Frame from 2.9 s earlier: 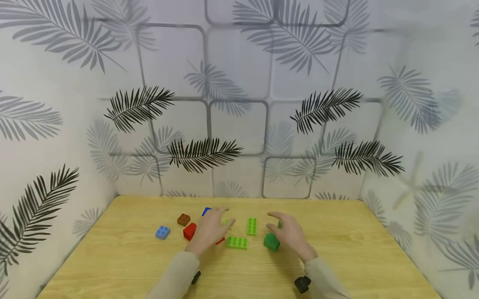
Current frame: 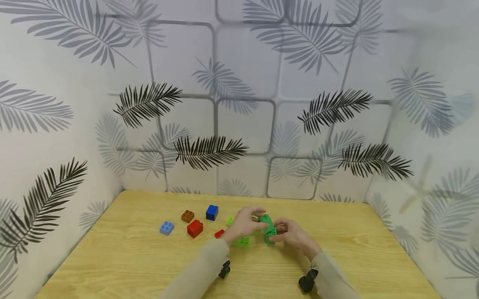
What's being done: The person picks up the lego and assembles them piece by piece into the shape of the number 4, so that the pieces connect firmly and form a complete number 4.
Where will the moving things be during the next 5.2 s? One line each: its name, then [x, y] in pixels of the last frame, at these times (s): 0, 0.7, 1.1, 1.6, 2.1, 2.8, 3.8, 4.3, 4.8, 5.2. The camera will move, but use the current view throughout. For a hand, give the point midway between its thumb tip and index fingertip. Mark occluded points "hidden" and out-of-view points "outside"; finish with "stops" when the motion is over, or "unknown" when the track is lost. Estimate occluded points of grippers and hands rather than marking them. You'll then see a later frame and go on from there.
long lime green lego plate: [255, 224] [255, 224] [255, 224] [255, 224] [255, 224] [255, 224] [254, 227] [252, 223] [250, 214] [250, 212]
left hand: [268, 213] [274, 217] [275, 218] [274, 220] [273, 223] [260, 220] [258, 221] [257, 220] [258, 211] [259, 208]
right hand: [268, 226] [268, 226] [268, 225] [268, 225] [271, 218] stops

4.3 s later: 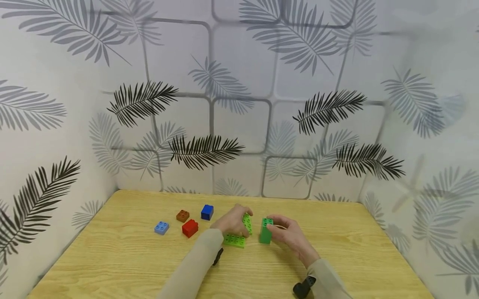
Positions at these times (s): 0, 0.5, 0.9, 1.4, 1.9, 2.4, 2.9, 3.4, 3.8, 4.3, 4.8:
long lime green lego plate: [247, 223] [246, 213] [245, 212] [256, 216] [262, 220] stops
left hand: [252, 219] [254, 211] [254, 207] [263, 209] [267, 212] [267, 214] [267, 214] [267, 214] [257, 216] [241, 234] [240, 237]

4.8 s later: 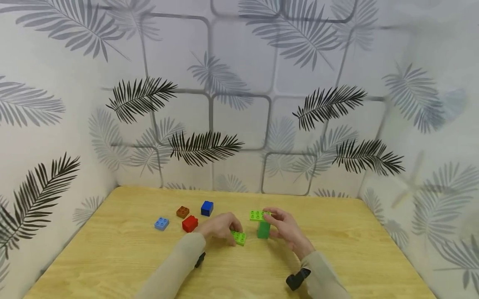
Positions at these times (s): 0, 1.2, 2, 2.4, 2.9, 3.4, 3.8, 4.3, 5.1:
long lime green lego plate: [238, 238] [245, 210] [250, 211] stops
left hand: [240, 233] [252, 202] [259, 204] [259, 205] [258, 205] [257, 205] [248, 207] [234, 215] [218, 225]

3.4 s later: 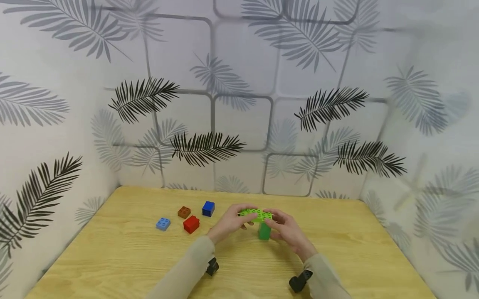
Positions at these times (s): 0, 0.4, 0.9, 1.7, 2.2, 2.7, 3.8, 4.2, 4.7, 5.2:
small flat red lego plate: [213, 231] [213, 231] [213, 231] [213, 230] [215, 233] [220, 231] [241, 221] [245, 221] stops
left hand: [258, 206] [250, 208] [235, 215] [219, 226] [220, 229] [225, 227] [245, 211] [250, 211] [251, 210] [251, 205]

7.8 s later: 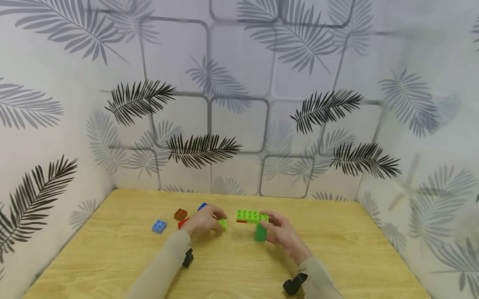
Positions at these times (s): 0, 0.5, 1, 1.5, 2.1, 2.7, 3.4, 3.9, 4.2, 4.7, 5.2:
small square lime green lego plate: [222, 223] [225, 207] [237, 205] [249, 207] [263, 214] stops
left hand: [228, 218] [230, 202] [241, 200] [252, 203] [265, 210] [264, 213] [264, 212] [261, 212] [250, 213] [227, 202] [213, 201]

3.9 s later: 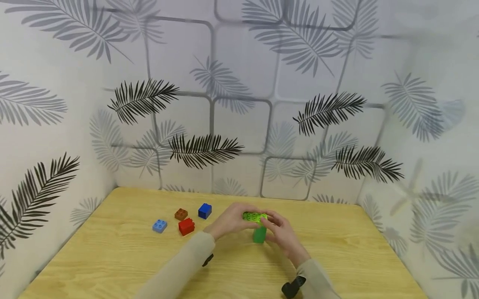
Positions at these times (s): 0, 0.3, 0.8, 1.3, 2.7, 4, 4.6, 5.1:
dark blue lego brick: [205, 211] [205, 211] [205, 211] [206, 211] [218, 207] [248, 207] [258, 210] [261, 210]
left hand: [261, 214] [250, 214] [228, 203] [214, 202] [225, 200] [252, 200] [260, 202] [262, 202]

